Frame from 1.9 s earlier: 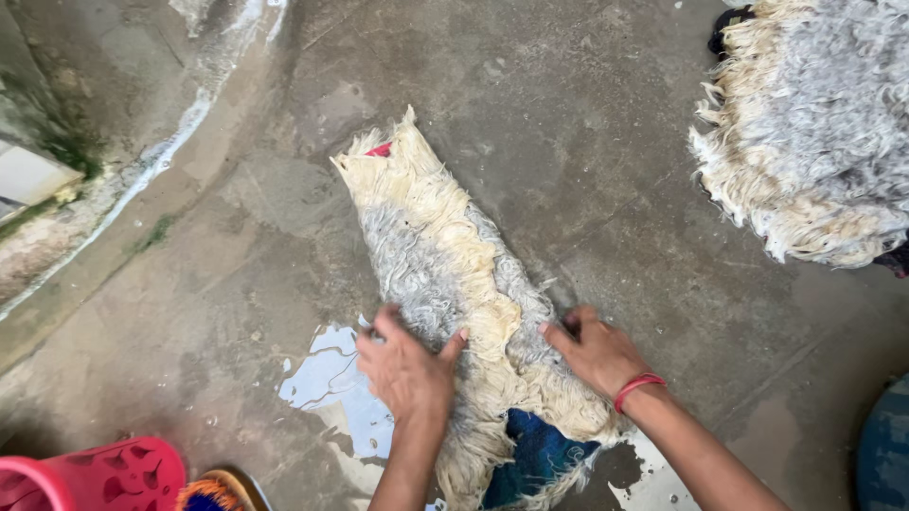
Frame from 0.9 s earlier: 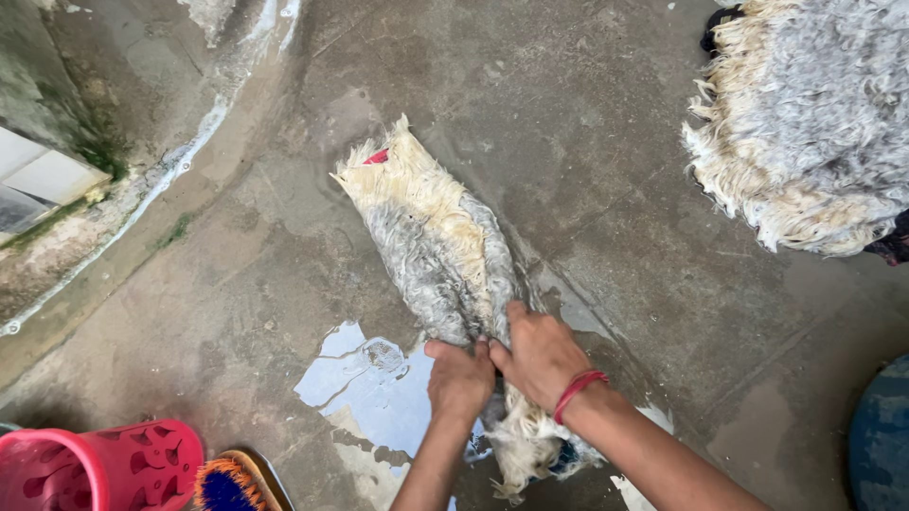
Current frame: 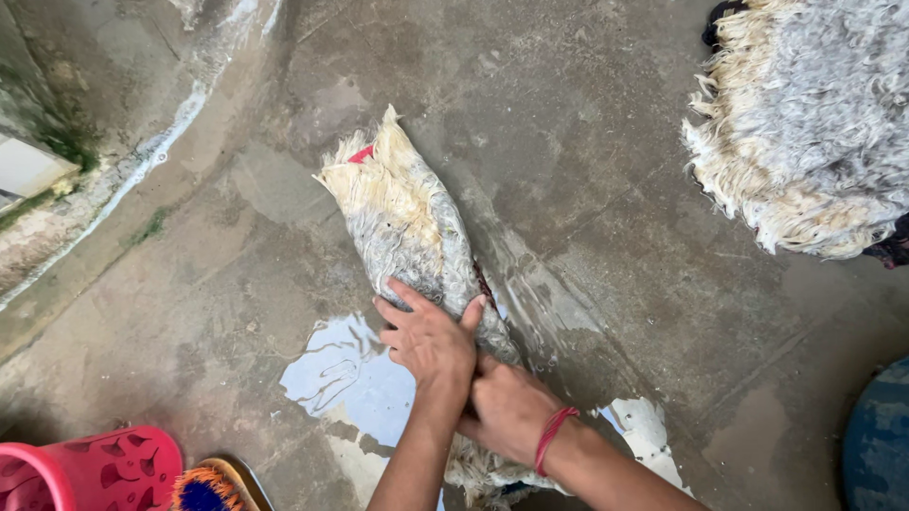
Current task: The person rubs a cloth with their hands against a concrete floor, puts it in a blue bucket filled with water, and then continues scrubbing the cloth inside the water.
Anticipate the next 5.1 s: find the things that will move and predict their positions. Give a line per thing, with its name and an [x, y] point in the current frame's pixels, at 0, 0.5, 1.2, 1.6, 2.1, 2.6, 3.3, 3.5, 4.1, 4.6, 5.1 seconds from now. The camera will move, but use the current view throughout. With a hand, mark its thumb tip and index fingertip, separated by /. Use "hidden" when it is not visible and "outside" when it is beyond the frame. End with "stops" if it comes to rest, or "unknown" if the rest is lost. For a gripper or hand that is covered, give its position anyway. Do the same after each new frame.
shaggy grey and cream mat with maroon centre: [443, 301] [438, 318] [438, 306] [433, 291] [421, 307] [463, 355] [475, 365] [467, 357] [474, 352] [455, 333] [450, 333]
left hand: [485, 305]/[380, 282] [455, 316]/[371, 310] [449, 280]/[353, 269] [321, 235]/[375, 221] [306, 174]/[369, 171] [480, 308]/[466, 247] [468, 295]/[434, 258] [445, 279]/[433, 257] [430, 253]/[427, 259] [433, 205]/[406, 215] [410, 250]/[401, 251]
right hand: [458, 422]/[467, 393] [452, 406]/[501, 341] [453, 198]/[449, 205] [439, 208]/[420, 182] [439, 225]/[413, 230] [477, 264]/[468, 219] [450, 345]/[454, 252] [444, 323]/[446, 251] [453, 309]/[451, 246] [442, 298]/[443, 215] [426, 304]/[422, 198]

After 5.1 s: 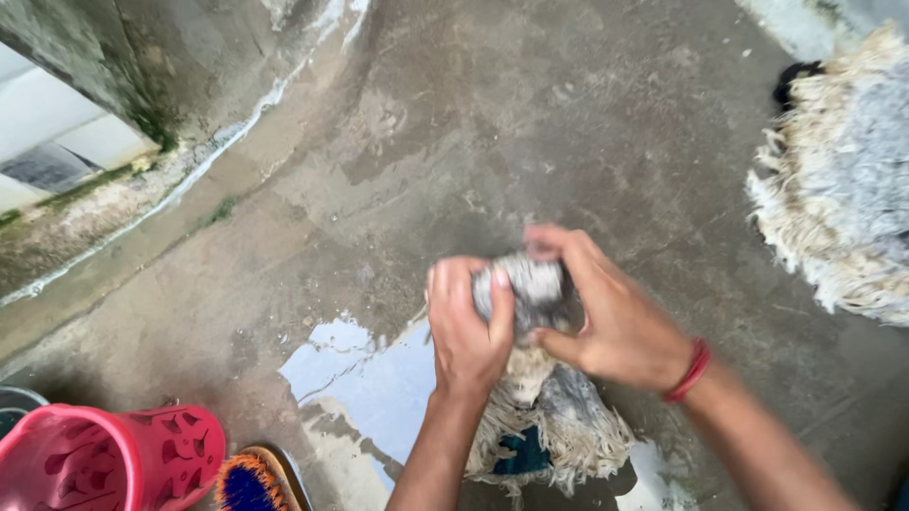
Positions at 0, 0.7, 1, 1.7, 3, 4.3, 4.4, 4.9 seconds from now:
shaggy grey and cream mat with maroon centre: [537, 366] [518, 366] [525, 361] [524, 358] [505, 416] [503, 390] [502, 384] [502, 381]
left hand: [498, 275]/[484, 274] [505, 382]/[468, 269] [514, 370]/[489, 264] [512, 338]/[491, 264] [492, 496]/[464, 349] [475, 424]/[469, 357] [474, 419]/[470, 355] [508, 448]/[459, 352]
right hand: [519, 335]/[524, 228] [530, 390]/[502, 278] [529, 362]/[507, 254] [531, 329]/[518, 254] [535, 469]/[500, 361] [530, 410]/[503, 366] [527, 404]/[504, 362] [529, 426]/[505, 354]

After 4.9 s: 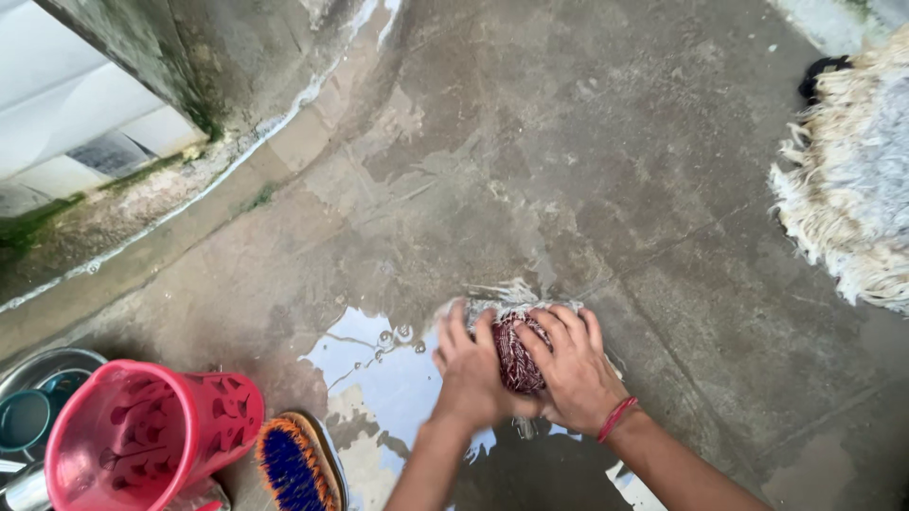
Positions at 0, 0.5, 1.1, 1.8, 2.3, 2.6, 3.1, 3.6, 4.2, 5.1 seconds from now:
shaggy grey and cream mat with maroon centre: [518, 352] [520, 354] [527, 318] [527, 314] [514, 313] stops
left hand: [522, 414]/[478, 326] [511, 319]/[445, 306] [572, 310]/[527, 275] [553, 281]/[491, 240] [515, 255]/[466, 259] [499, 253]/[466, 267] [490, 254]/[462, 277] [487, 253]/[461, 278] [486, 254]/[468, 279] [484, 254]/[466, 271]
right hand: [543, 395]/[522, 325] [533, 311]/[577, 294] [576, 299]/[574, 283] [562, 294]/[561, 262] [522, 276]/[541, 255] [520, 264]/[535, 254] [519, 262]/[534, 264] [516, 259]/[533, 264] [497, 279]/[524, 254] [497, 369]/[520, 248]

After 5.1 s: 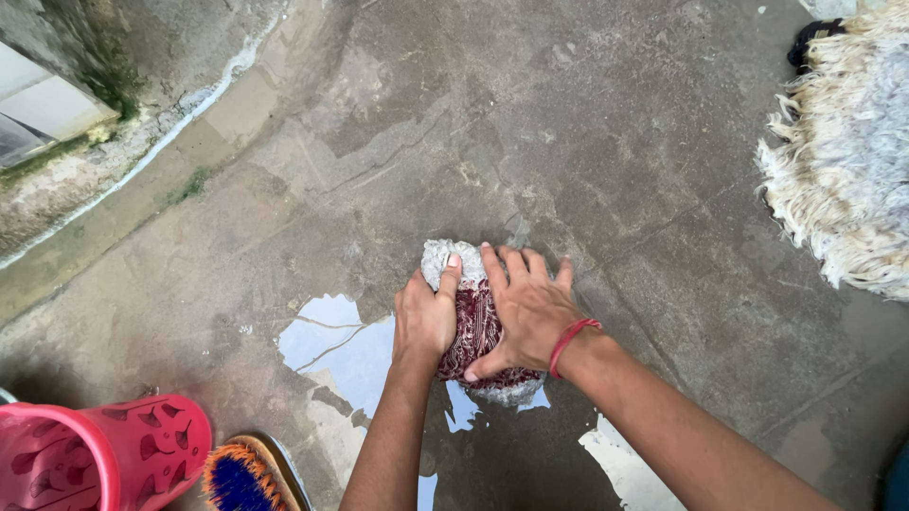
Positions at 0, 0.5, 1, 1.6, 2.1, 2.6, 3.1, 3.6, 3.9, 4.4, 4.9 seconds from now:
shaggy grey and cream mat with maroon centre: [486, 324] [485, 323] [484, 324] [480, 327] [490, 343] [486, 362] [484, 362] [482, 360] [479, 358] [477, 344] [472, 338]
left hand: [452, 255]/[432, 271] [453, 254]/[434, 268] [453, 254]/[427, 280] [452, 275]/[422, 274] [464, 326]/[434, 303] [475, 384]/[425, 344] [472, 387]/[423, 348] [466, 381]/[417, 339] [462, 377]/[415, 333] [452, 349]/[412, 311] [434, 308]/[403, 288]
right hand: [471, 387]/[492, 246] [484, 388]/[490, 246] [486, 387]/[489, 252] [479, 391]/[498, 273] [482, 378]/[514, 319] [519, 371]/[505, 360] [522, 373]/[502, 364] [504, 378]/[496, 359] [496, 379]/[493, 356] [493, 382]/[488, 334] [480, 395]/[479, 304]

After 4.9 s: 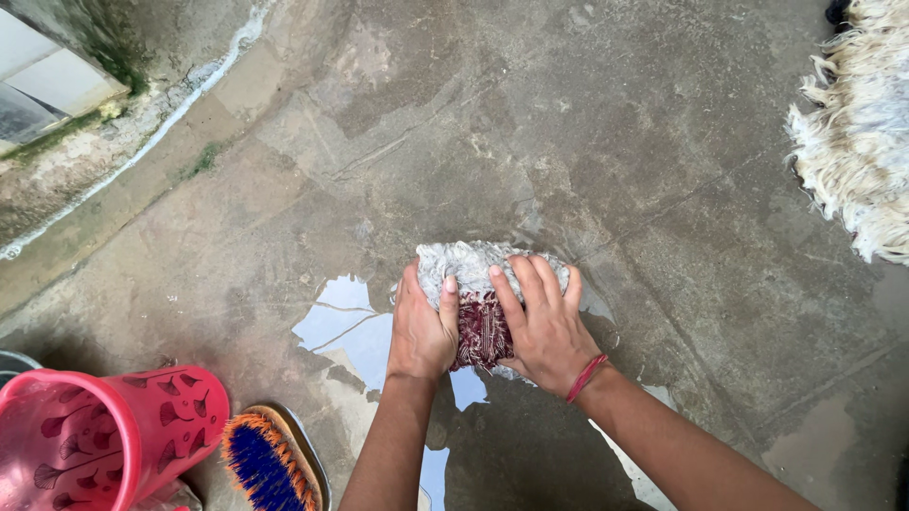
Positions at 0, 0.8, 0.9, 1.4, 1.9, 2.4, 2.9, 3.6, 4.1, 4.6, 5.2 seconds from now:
shaggy grey and cream mat with maroon centre: [487, 307] [483, 297] [481, 294] [480, 288] [478, 285] [477, 283] [477, 285] [476, 276] [476, 276] [470, 267] [456, 267]
left hand: [450, 276]/[417, 257] [440, 251]/[416, 249] [439, 250]/[418, 248] [434, 238]/[402, 239] [432, 232]/[398, 237] [429, 235]/[400, 237] [421, 227]/[391, 244] [409, 236]/[380, 262] [411, 240]/[381, 262] [395, 239]/[400, 273] [371, 270]/[407, 278]
right hand: [494, 363]/[496, 270] [484, 348]/[485, 243] [487, 344]/[484, 240] [488, 340]/[480, 231] [486, 338]/[478, 227] [485, 341]/[475, 223] [516, 401]/[551, 337] [554, 353]/[556, 354] [598, 326]/[590, 320] [573, 344]/[562, 324] [564, 335]/[553, 322]

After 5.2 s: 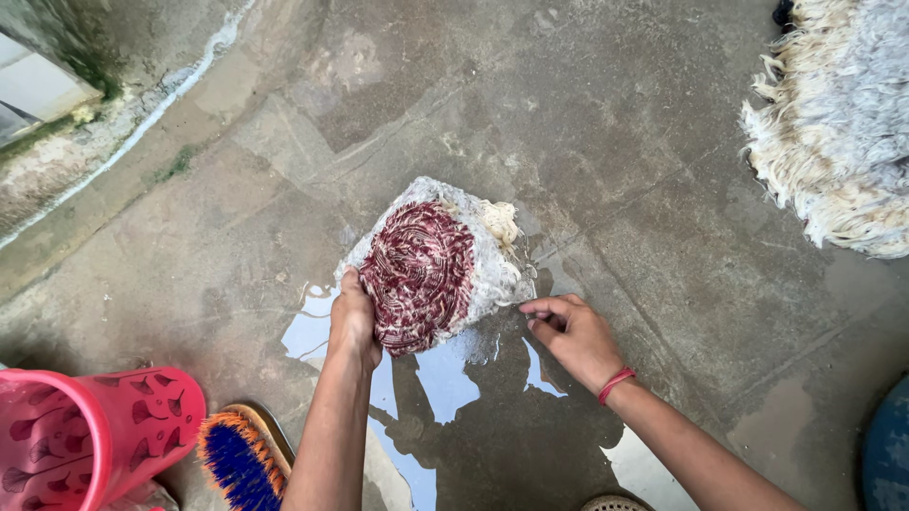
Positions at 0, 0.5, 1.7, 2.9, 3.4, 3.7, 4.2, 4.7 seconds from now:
shaggy grey and cream mat with maroon centre: [430, 265] [404, 227] [447, 207] stops
left hand: [346, 270]/[383, 277] [346, 268]/[378, 250] [732, 117]/[694, 125] outside outside outside outside outside
right hand: [532, 326]/[522, 314] [527, 298]/[512, 284] [719, 189]/[746, 114] outside outside outside outside outside

